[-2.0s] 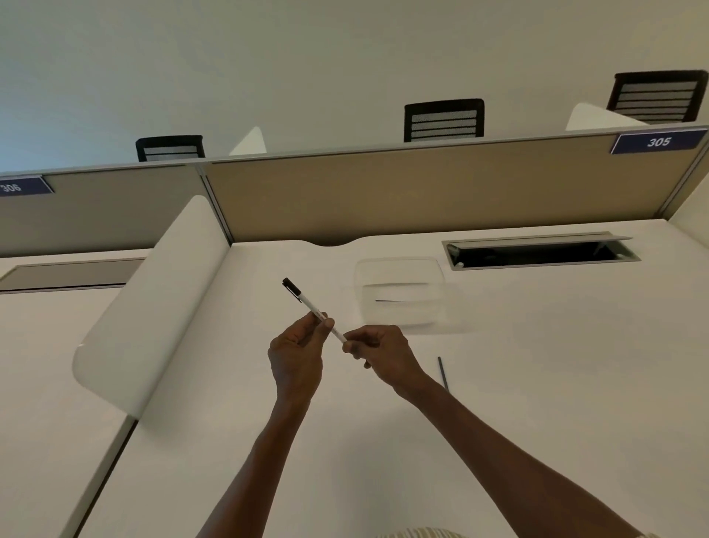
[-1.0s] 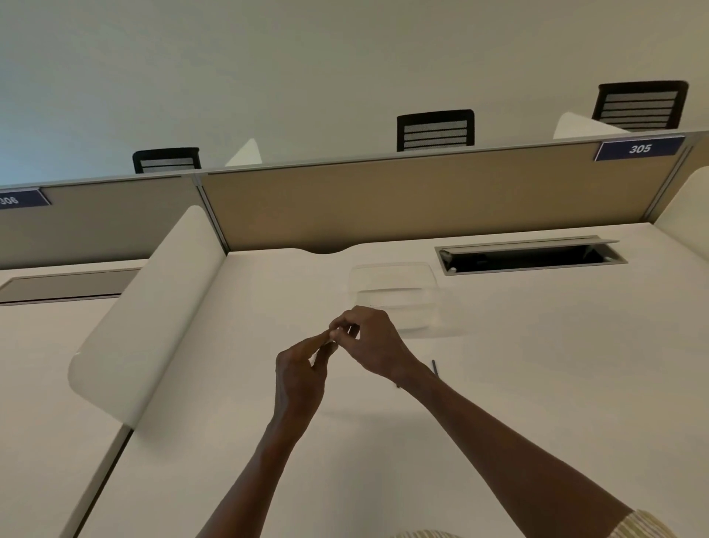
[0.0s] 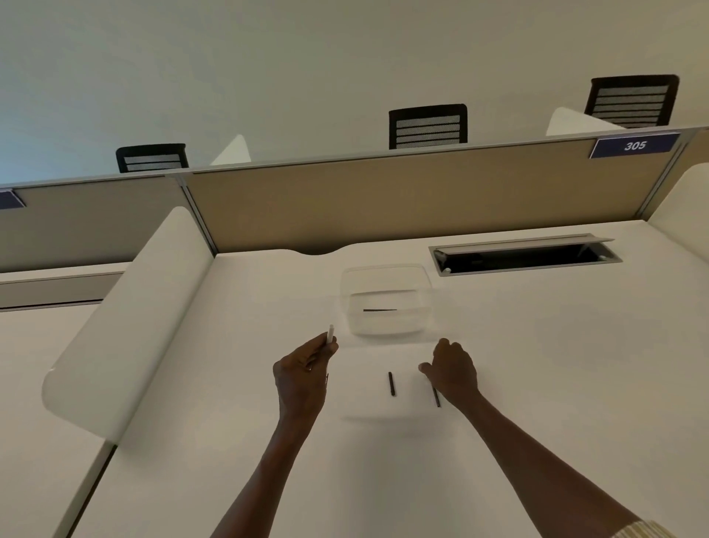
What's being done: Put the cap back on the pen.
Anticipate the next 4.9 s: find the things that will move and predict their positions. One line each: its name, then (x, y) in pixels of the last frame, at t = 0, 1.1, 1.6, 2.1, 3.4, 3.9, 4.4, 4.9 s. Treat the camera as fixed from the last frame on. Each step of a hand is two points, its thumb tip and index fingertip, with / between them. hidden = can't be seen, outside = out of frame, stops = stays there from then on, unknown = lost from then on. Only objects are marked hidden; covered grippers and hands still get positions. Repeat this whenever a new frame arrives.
white pen with black cap: (329, 344) (341, 344) (344, 351) (343, 363) (332, 362) stops
long thin dark pen refill: (435, 393) (374, 326) (348, 317) (342, 326) hidden hidden hidden hidden
short black pen end plug: (391, 384) (391, 384) (391, 384) (391, 384) (390, 380) (391, 373) (369, 324) (346, 322)
left hand: (332, 345)/(333, 332) (343, 353)/(341, 338) (348, 356)/(345, 341) (350, 346)/(350, 337) (335, 348)/(334, 336) (333, 348)/(333, 337) (336, 342)/(341, 335) (338, 342)/(343, 335)
right hand: (422, 364)/(441, 355) (377, 310)/(375, 299) (360, 292)/(364, 279) (349, 300)/(350, 295) (387, 390)/(398, 389) (397, 384)/(400, 388) (378, 332)/(375, 335) (358, 319)/(356, 318)

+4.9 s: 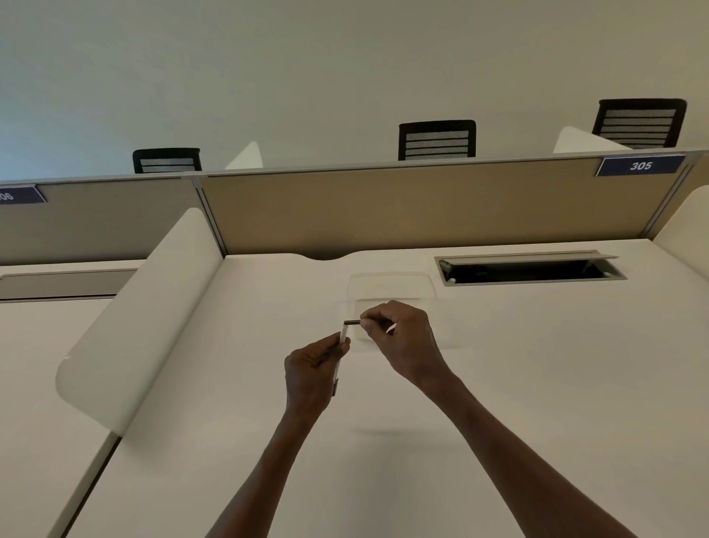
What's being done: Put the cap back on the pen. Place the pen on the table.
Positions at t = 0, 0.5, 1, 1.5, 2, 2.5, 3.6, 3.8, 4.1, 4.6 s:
white pen with black cap: (338, 359) (338, 353) (331, 354) (314, 352) (321, 321) (310, 330) (302, 327) stops
left hand: (345, 342)/(350, 335) (350, 352)/(350, 338) (353, 343)/(357, 332) (346, 353)/(347, 335) (319, 326)/(319, 329) (323, 321)/(336, 324) (319, 323)/(330, 325) stops
right hand: (365, 320)/(363, 319) (374, 321)/(364, 318) (365, 332)/(359, 327) (357, 336)/(357, 345) (358, 317)/(358, 314) (354, 328)/(359, 328) (351, 324)/(358, 348) (349, 323)/(353, 352) (344, 325)/(356, 351) (339, 328)/(355, 349)

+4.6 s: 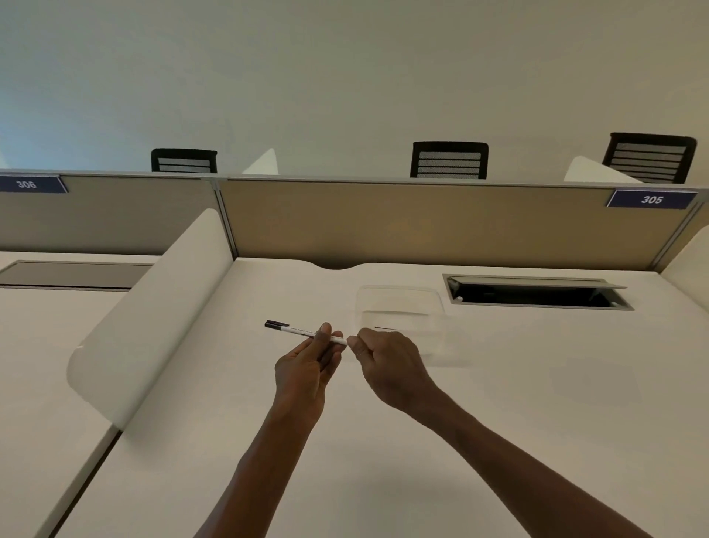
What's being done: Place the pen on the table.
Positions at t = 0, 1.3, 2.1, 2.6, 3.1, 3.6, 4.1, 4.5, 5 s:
white pen with black cap: (312, 335) (309, 332) (310, 335) (311, 336) (316, 328) (327, 328) (371, 318) (398, 324) (415, 348)
left hand: (329, 328)/(338, 335) (325, 326)/(333, 333) (324, 330)/(332, 337) (321, 335)/(333, 334) (325, 330)/(336, 323) (334, 327)/(347, 321) (367, 342)/(376, 350) (350, 388)/(329, 363) (346, 402)/(316, 375)
right hand: (353, 336)/(367, 359) (349, 338)/(358, 362) (346, 337)/(353, 364) (353, 356)/(357, 358) (364, 333)/(356, 354) (364, 331)/(362, 323) (388, 294)/(385, 297) (410, 283)/(396, 282) (410, 278)/(398, 307)

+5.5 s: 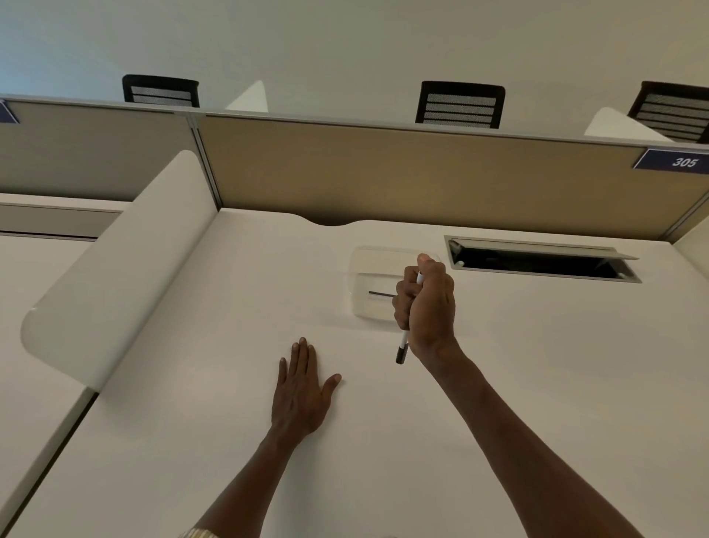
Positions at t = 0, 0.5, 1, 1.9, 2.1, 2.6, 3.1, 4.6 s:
white pen with black cap: (409, 319) (407, 320) (404, 321) (404, 323) (406, 324) (409, 319) (414, 308) (390, 380)
left hand: (334, 374)/(305, 344) (334, 374)/(304, 344) (335, 373)/(305, 343) (334, 373)/(304, 344) (334, 374)/(305, 344) (335, 347)/(320, 338) (380, 347)/(390, 342) (349, 354)/(339, 333)
right hand: (419, 261)/(421, 294) (418, 265)/(422, 293) (413, 267)/(419, 293) (417, 259)/(416, 299) (419, 259)/(416, 300) (427, 252)/(422, 293) (455, 244)/(443, 284) (394, 400)/(401, 402)

